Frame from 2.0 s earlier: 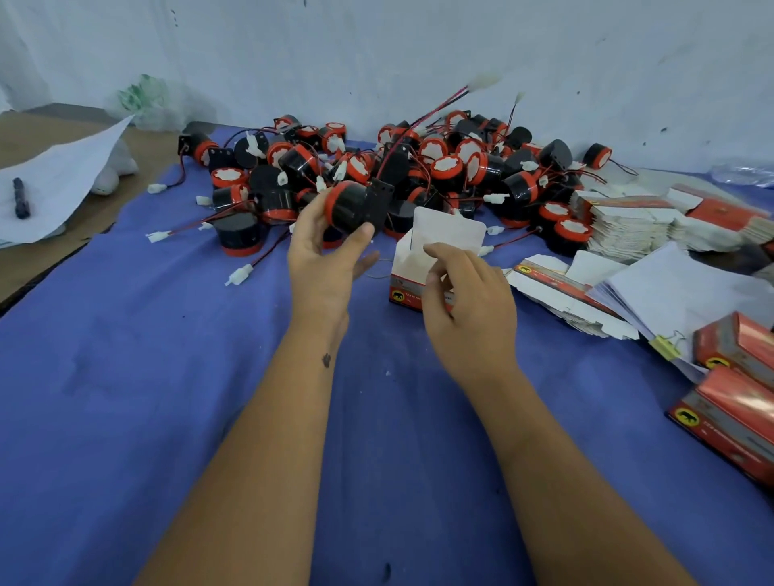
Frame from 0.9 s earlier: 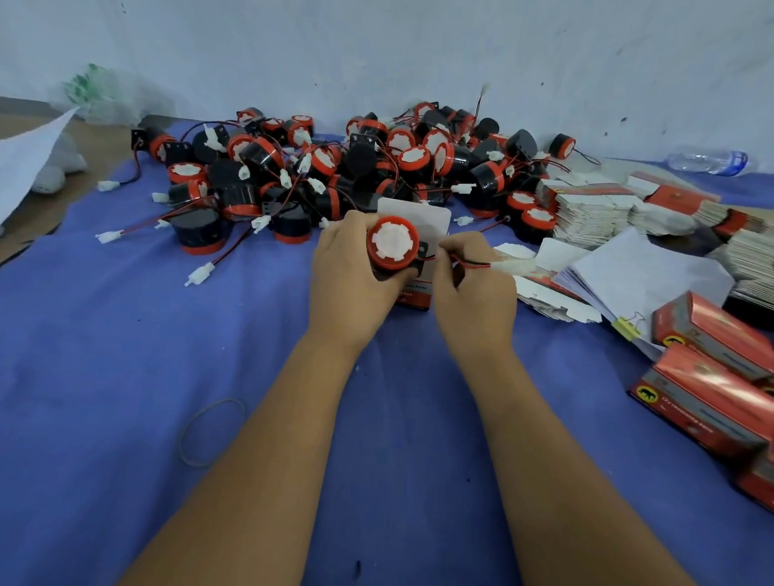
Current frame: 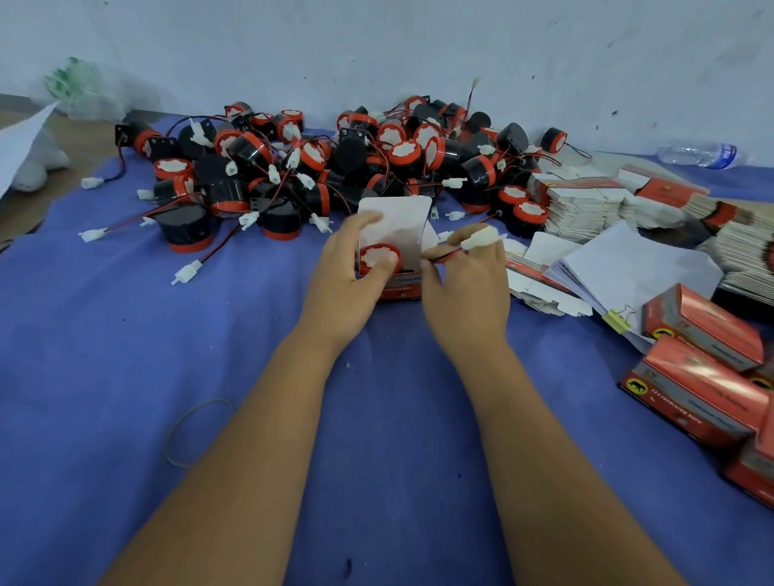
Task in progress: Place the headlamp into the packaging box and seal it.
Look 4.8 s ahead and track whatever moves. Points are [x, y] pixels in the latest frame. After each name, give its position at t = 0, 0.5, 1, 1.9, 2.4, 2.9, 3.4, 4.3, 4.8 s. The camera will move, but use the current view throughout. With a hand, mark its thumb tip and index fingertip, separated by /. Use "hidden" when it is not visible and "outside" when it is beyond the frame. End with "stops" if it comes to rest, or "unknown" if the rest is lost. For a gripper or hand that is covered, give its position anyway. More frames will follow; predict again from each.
red and black round headlamp with wire: [380, 260] [376, 264] [379, 267] [382, 268] [381, 267] [386, 268] [391, 271] [397, 275] [397, 275]
red cardboard packaging box: [398, 263] [394, 268] [395, 270] [396, 274] [396, 276] [397, 276] [400, 278] stops
left hand: [393, 254]/[386, 217] [382, 251]/[377, 233] [384, 257]/[374, 235] [390, 261]/[379, 234] [391, 261]/[381, 240] [390, 258]/[385, 239] [367, 239]/[398, 235] [383, 247]/[400, 231] [389, 259]/[391, 226]
right hand: [431, 259]/[433, 263] [454, 225]/[467, 243] [461, 225]/[440, 238] [413, 271]/[403, 269] [405, 256]/[411, 273] [403, 270]/[410, 280] [427, 270]/[437, 279] [429, 251]/[419, 230] [422, 259]/[407, 255]

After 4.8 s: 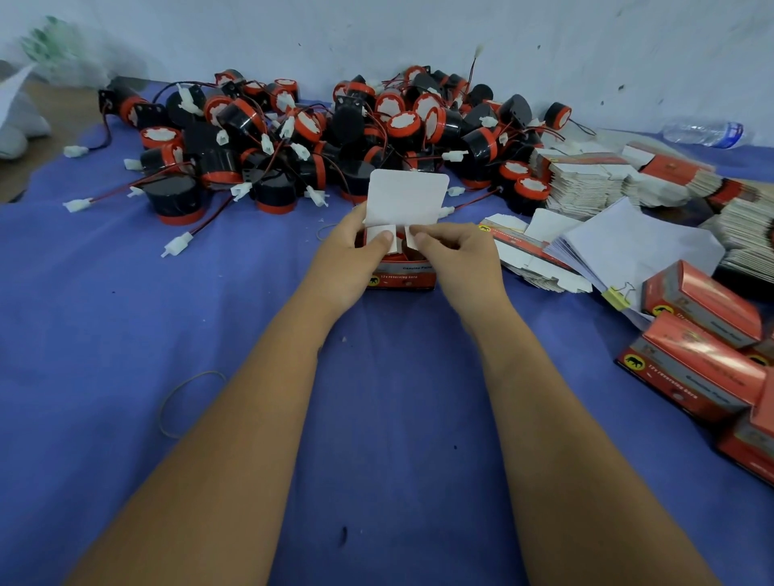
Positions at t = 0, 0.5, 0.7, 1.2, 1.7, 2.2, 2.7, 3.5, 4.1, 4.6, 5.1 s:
red cardboard packaging box: [402, 254] [400, 253] [398, 260] [394, 260] [391, 258] [391, 260] [389, 261] [393, 256] [393, 251] [396, 244] [615, 343]
left hand: [387, 232]/[389, 199] [382, 234]/[380, 195] [381, 231]/[387, 226] [365, 241]/[386, 228] [374, 261]/[380, 228] [377, 242]/[387, 227] [373, 253]/[387, 231] [377, 263]/[382, 232] [373, 259]/[381, 233] [359, 264]/[386, 234] [446, 257]/[465, 254]
right hand: [420, 233]/[405, 229] [422, 239]/[419, 214] [429, 241]/[417, 226] [419, 243]/[412, 241] [394, 261]/[409, 236] [401, 243]/[407, 236] [406, 256]/[394, 232] [401, 272]/[395, 232] [402, 266]/[392, 237] [405, 259]/[400, 250] [446, 230]/[441, 215]

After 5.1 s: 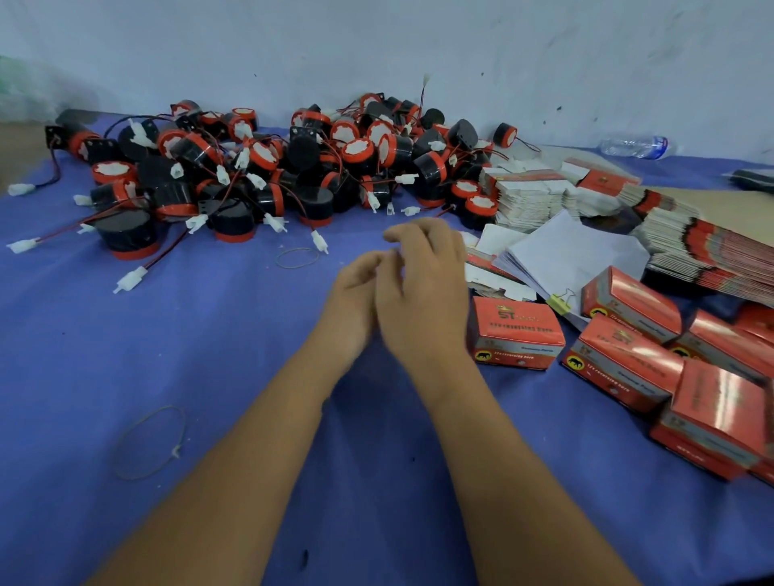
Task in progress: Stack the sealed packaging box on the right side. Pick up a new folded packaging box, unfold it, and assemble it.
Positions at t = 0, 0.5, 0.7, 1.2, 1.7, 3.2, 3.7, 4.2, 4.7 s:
red cardboard packaging box: [490, 260] [465, 252] [455, 252] [349, 242] [307, 220] [347, 241] [335, 249] [341, 255] [344, 255]
left hand: [398, 277]/[414, 273] [354, 274]/[380, 264] [349, 271]/[372, 260] [311, 242]/[333, 228] [276, 237]/[282, 198] [332, 228]/[320, 212] [313, 220]/[317, 201] [308, 213]/[332, 211] [323, 239]/[332, 213]
right hand: [394, 252]/[390, 238] [457, 287]/[491, 253] [437, 284]/[454, 259] [360, 278]/[348, 258] [359, 250]/[344, 227] [393, 215]/[368, 214] [347, 225]/[358, 223] [356, 249]/[351, 224] [346, 243]/[343, 227]

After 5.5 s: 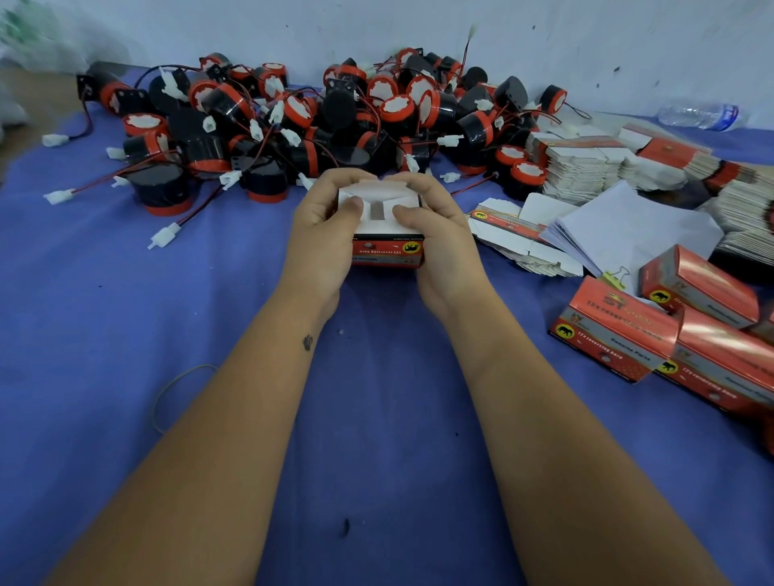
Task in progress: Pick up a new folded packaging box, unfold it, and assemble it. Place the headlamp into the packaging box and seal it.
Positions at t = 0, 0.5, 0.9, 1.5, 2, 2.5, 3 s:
red cardboard packaging box: [385, 226] [382, 225] [389, 211] [383, 216] [363, 217] [355, 212] [355, 212]
red and black round headlamp with wire: [266, 180] [266, 180] [266, 180] [266, 180] [266, 180] [263, 203] [282, 255]
left hand: [356, 201]/[374, 179] [362, 209]/[365, 166] [365, 197]/[360, 180] [346, 195]/[351, 215] [224, 236]/[227, 231] [204, 179]/[224, 159] [203, 186]/[221, 199]
right hand: [392, 216]/[386, 184] [391, 225]/[391, 191] [409, 200]/[410, 198] [380, 220]/[400, 185] [375, 224]/[382, 192] [374, 216]/[376, 167] [287, 264]/[282, 191]

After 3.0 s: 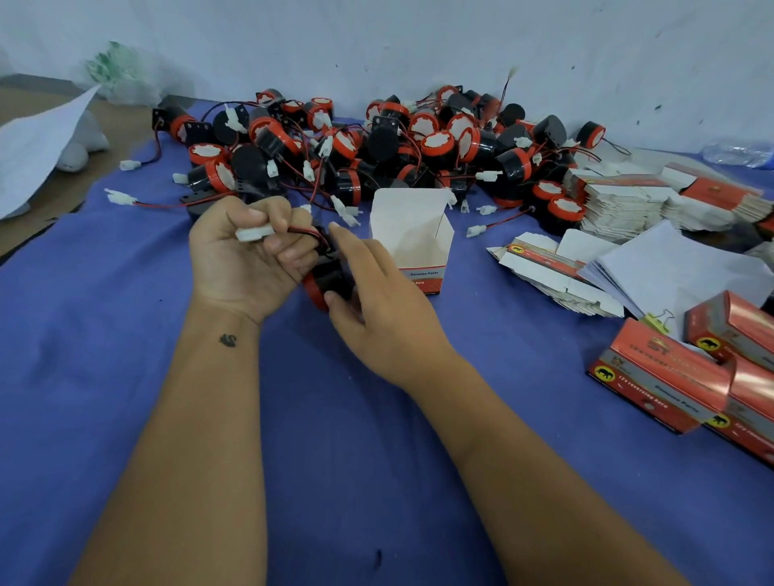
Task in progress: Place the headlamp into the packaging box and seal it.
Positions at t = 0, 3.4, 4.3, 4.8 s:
red cardboard packaging box: [414, 248] [414, 248] [442, 254] [443, 264]
red and black round headlamp with wire: [329, 283] [433, 223] [426, 248] [422, 260]
red and black round headlamp with wire: hidden [347, 247] [324, 248] [324, 248]
left hand: [267, 219]/[281, 231] [364, 257]/[345, 213] [422, 245]/[399, 210] [410, 249]/[417, 228]
right hand: [331, 291]/[332, 223] [429, 241]/[446, 197] [496, 232]/[497, 241] [479, 237]/[476, 200]

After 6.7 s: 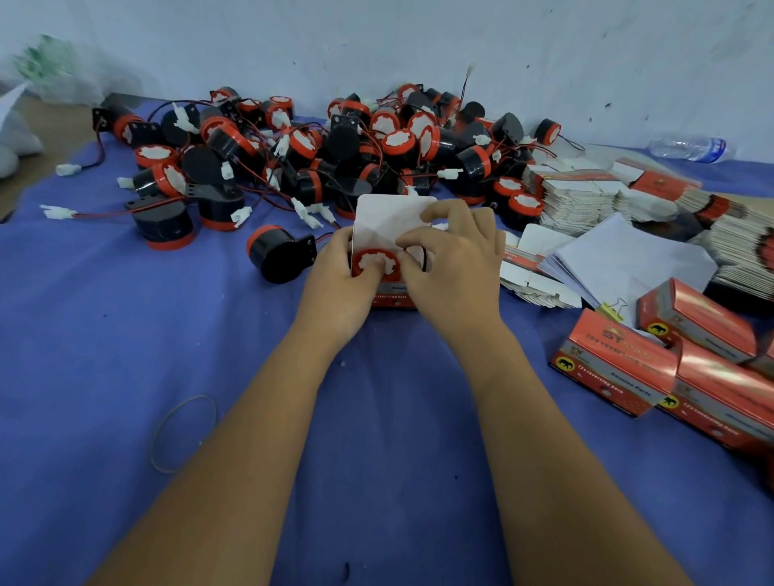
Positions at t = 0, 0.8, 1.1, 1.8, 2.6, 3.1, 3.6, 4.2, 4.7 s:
red cardboard packaging box: [389, 268] [389, 267] [393, 269] [386, 277] [381, 276] [381, 276] [384, 276] [393, 258] [568, 241]
left hand: [381, 252]/[379, 228] [365, 238]/[386, 223] [376, 257]/[376, 218] [363, 258]/[374, 246] [370, 262]/[369, 239] [366, 267]/[368, 254] [364, 265]/[363, 276] [373, 261]/[378, 266] [377, 280]/[395, 283]
right hand: [402, 250]/[402, 242] [404, 241]/[397, 231] [409, 250]/[437, 210] [402, 276]/[398, 253] [392, 266]/[396, 244] [397, 273]/[394, 253] [418, 282]/[392, 269] [388, 277]/[406, 248] [557, 269]/[557, 243]

